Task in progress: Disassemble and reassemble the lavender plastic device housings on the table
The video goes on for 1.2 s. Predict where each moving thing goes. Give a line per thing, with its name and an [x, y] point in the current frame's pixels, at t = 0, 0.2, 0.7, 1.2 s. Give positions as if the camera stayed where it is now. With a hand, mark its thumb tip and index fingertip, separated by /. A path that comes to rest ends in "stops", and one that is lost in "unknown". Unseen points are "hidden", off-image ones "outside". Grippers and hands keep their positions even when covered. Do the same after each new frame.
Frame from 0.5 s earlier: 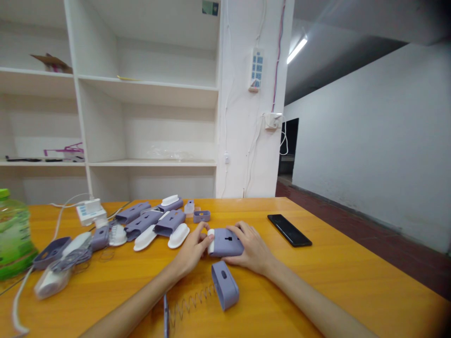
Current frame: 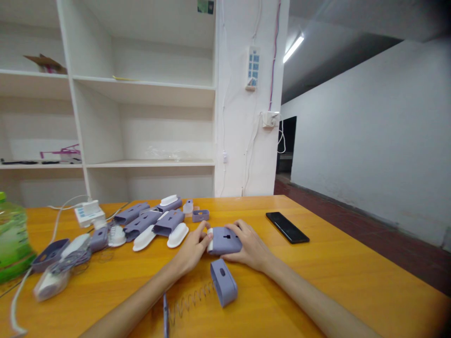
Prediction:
left hand: [214, 234]/[213, 234] [213, 233]/[213, 232] [215, 240]/[213, 235] [222, 248]/[214, 247]
right hand: [225, 259]/[226, 228] [224, 260]/[226, 227] [231, 252]/[228, 223] [232, 250]/[226, 226]

